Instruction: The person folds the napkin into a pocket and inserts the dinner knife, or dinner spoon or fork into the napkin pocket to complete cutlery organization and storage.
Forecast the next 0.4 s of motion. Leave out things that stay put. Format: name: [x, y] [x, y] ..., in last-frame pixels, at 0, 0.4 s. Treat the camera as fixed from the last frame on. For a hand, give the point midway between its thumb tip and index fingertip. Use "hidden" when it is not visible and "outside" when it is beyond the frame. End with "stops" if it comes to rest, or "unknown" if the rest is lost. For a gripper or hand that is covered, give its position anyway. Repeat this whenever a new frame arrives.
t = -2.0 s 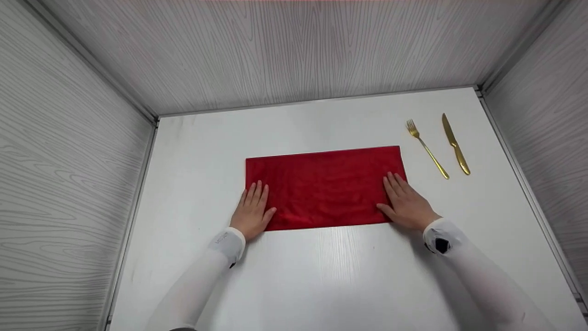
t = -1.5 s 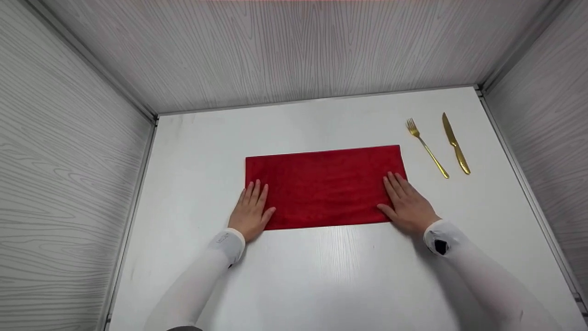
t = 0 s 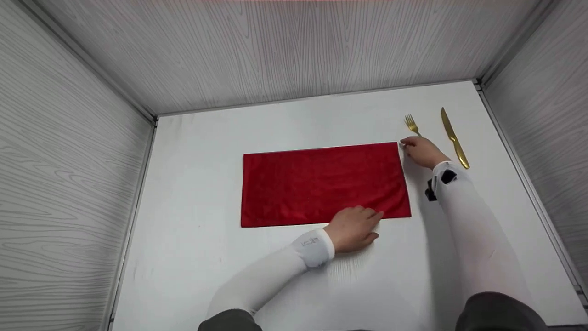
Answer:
left hand: [375, 218] [403, 214]

